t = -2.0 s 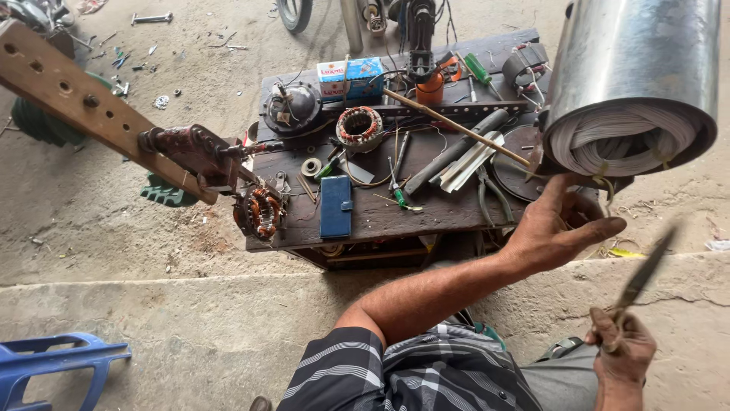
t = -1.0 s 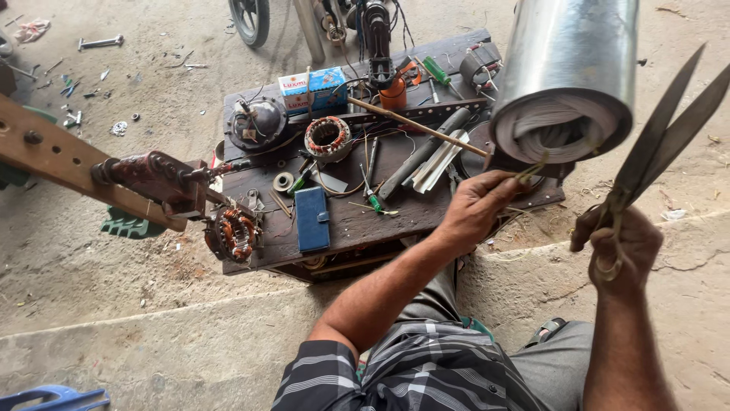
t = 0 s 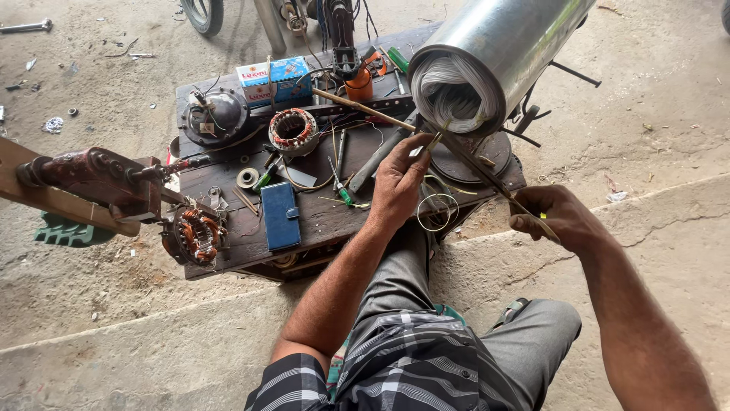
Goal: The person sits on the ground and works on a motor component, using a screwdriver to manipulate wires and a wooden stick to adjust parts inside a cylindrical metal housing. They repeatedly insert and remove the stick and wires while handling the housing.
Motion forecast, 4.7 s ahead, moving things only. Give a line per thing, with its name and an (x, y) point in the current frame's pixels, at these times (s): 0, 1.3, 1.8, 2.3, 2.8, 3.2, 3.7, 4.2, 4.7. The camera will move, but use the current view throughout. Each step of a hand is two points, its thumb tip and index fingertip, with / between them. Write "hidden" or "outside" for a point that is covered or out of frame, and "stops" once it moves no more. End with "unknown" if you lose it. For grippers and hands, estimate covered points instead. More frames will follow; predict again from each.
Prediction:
steel cylindrical motor housing with white windings: (490, 57) (490, 57) (503, 63) (528, 78) (582, 55) (557, 63) (548, 77) (562, 112) (588, 85)
large brass-handled scissors: (493, 180) (476, 196) (464, 181) stops
pale yellow binding string: (436, 205) (438, 203) (438, 203) (438, 203) (438, 203) (438, 203) (438, 203) (438, 203) (376, 229)
left hand: (427, 155)/(431, 138) (403, 134)/(382, 91) (439, 104)/(419, 80) (494, 147)/(459, 107) (542, 183)/(517, 111) (528, 193)/(507, 126) (505, 193)/(479, 137) (427, 171)/(427, 169) (347, 187)/(334, 198)
right hand: (515, 227)/(522, 225) (476, 234)/(497, 239) (466, 198)/(475, 181) (531, 138)/(605, 114) (613, 89)/(655, 60) (595, 103)/(611, 38) (561, 97)/(551, 56) (583, 100)/(564, 76) (487, 265)/(487, 258)

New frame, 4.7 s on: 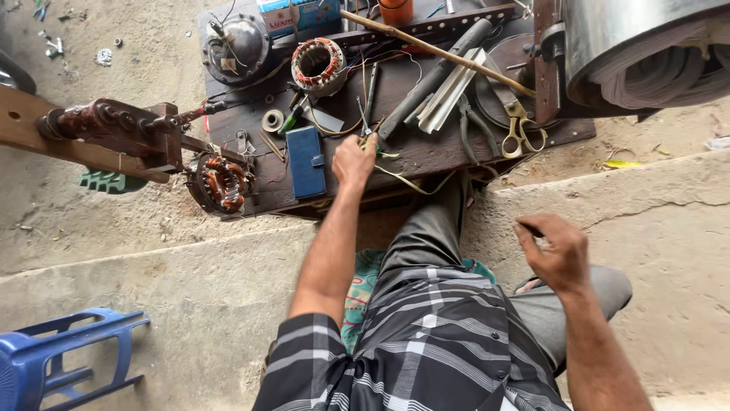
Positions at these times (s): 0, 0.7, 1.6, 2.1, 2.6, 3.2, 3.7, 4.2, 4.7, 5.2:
green-handled screwdriver: (366, 131) (473, 198) (634, 216) (616, 188) (581, 184) (616, 201) (580, 206) (600, 208) (588, 190) (587, 205)
pale yellow binding string: (405, 180) (451, 185) (510, 163) (552, 170) (543, 152) (563, 155) (547, 154) (565, 155) (555, 154) (564, 156)
left hand: (375, 136)/(363, 147) (444, 175)/(454, 180) (535, 158)/(523, 130) (582, 167)/(590, 167) (571, 154)/(570, 176) (592, 167)/(575, 191) (576, 163)/(571, 179) (595, 163)/(586, 182) (593, 157)/(582, 177) (594, 160)/(598, 164)
right hand: (517, 228)/(518, 220) (463, 223)/(482, 188) (608, 227)/(634, 211) (581, 213)/(610, 198) (542, 206)/(569, 188) (577, 213)/(607, 199) (547, 206)/(571, 205) (580, 211)/(565, 206) (570, 209)/(563, 196) (565, 219)/(559, 203)

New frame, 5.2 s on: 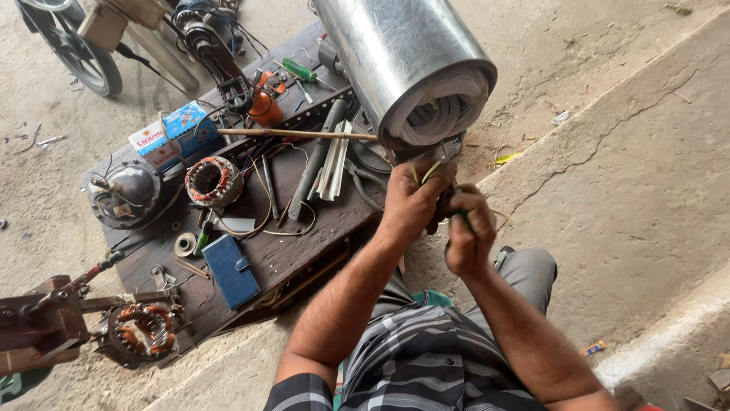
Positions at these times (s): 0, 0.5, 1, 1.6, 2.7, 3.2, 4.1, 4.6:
green-handled screwdriver: (456, 205) (459, 197) (452, 200) (450, 185) (466, 171) (465, 170) (470, 187) (470, 187)
pale yellow binding string: (430, 171) (428, 164) (425, 168) (425, 169) (451, 159) (435, 156) (421, 221) (424, 223)
left hand: (451, 166)/(457, 167) (453, 160)/(453, 183) (449, 164)/(452, 171) (449, 163)/(452, 162) (444, 148)/(421, 110) (438, 152)/(422, 122) (316, 159)/(352, 192) (305, 166)/(327, 183)
right hand: (456, 220)/(446, 208) (466, 207)/(455, 196) (448, 205)/(446, 191) (455, 196)/(454, 165) (457, 172)/(449, 145) (452, 170)/(455, 138) (440, 226)/(442, 214) (545, 272)/(536, 272)

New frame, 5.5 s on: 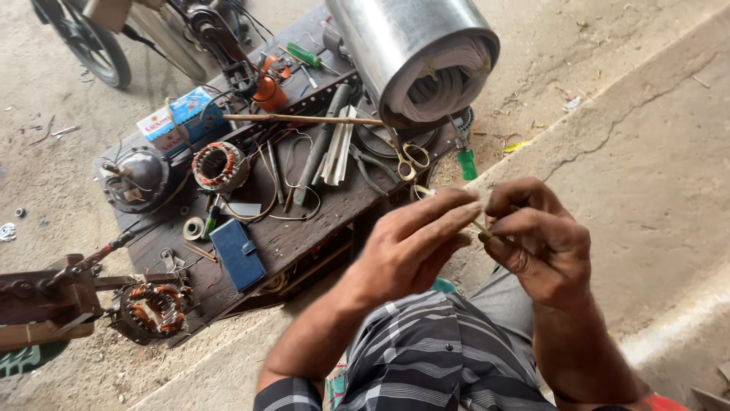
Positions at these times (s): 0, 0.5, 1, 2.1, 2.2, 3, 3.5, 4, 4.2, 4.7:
pale yellow binding string: (479, 226) (491, 236) (466, 225) (451, 219) (450, 211) (446, 124) hidden hidden hidden (442, 190)
left hand: (464, 243)/(469, 213) (486, 242)/(496, 229) (472, 236)/(477, 210) (450, 229)/(449, 216) (437, 211)/(434, 205) (426, 163)/(429, 129) (444, 136)/(474, 88) (440, 130)/(434, 89) (440, 134)/(437, 94) (440, 123)/(439, 82)
right hand: (491, 249)/(495, 241) (485, 252)/(493, 240) (460, 226)/(492, 222) (453, 232)/(463, 217) (457, 227)/(464, 215) (446, 124)/(460, 128) (457, 132)/(464, 138) (458, 130)/(462, 127) (455, 117)/(461, 114) (456, 119)/(455, 109)

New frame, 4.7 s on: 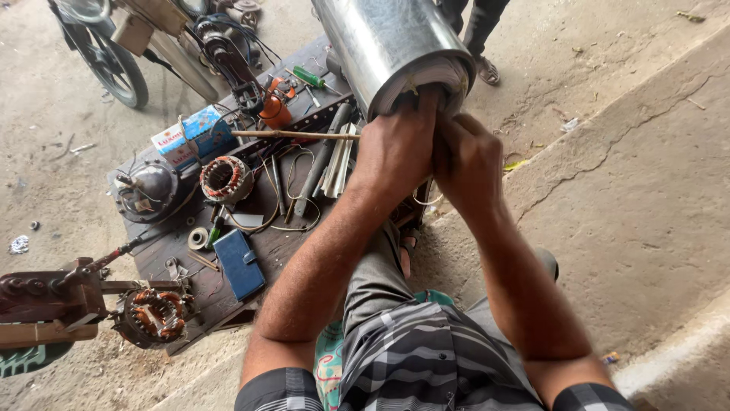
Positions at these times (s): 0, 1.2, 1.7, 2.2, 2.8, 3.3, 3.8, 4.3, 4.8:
green-handled screwdriver: hidden hidden hidden (456, 189) (499, 238) (558, 241) (534, 206) (531, 182) (413, 182)
pale yellow binding string: (428, 196) (417, 195) (426, 169) (424, 170) (430, 172) (435, 153) (441, 185) (445, 176) (439, 154)
left hand: (425, 135)/(423, 97) (417, 175)/(434, 141) (420, 157)/(405, 111) (421, 153)/(408, 109) (428, 154)/(433, 126) (395, 180)/(412, 158) (432, 192)/(437, 177) (448, 194)/(456, 188) (438, 196)/(446, 184)
right hand: (439, 131)/(437, 121) (427, 158)/(436, 133) (449, 161)/(437, 154) (430, 173)/(441, 162) (468, 204)/(471, 231) (538, 213)/(520, 239) (557, 177)/(526, 207) (529, 144)/(513, 206) (373, 249)/(375, 223)

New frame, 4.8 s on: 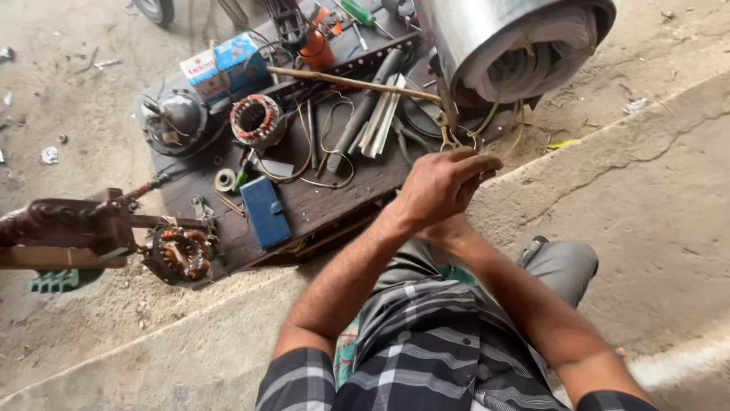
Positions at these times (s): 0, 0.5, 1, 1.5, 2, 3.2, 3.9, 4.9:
green-handled screwdriver: (468, 159) (394, 147) stops
pale yellow binding string: (496, 126) (497, 156) (515, 147) (530, 213) (522, 164) (504, 142) (499, 152) (542, 119)
left hand: (486, 175)/(498, 163) (474, 176)/(476, 161) (527, 160)/(502, 90) (539, 116)/(507, 83) (504, 117)/(516, 113) (458, 156)/(475, 134) (463, 275)/(474, 264) (468, 200)/(482, 196)
right hand: (397, 219)/(403, 192) (433, 241)/(428, 234) (522, 174)/(518, 158) (520, 198)/(522, 186) (539, 191)/(544, 189) (513, 211)/(508, 199) (556, 193)/(537, 185) (620, 81)/(600, 103)

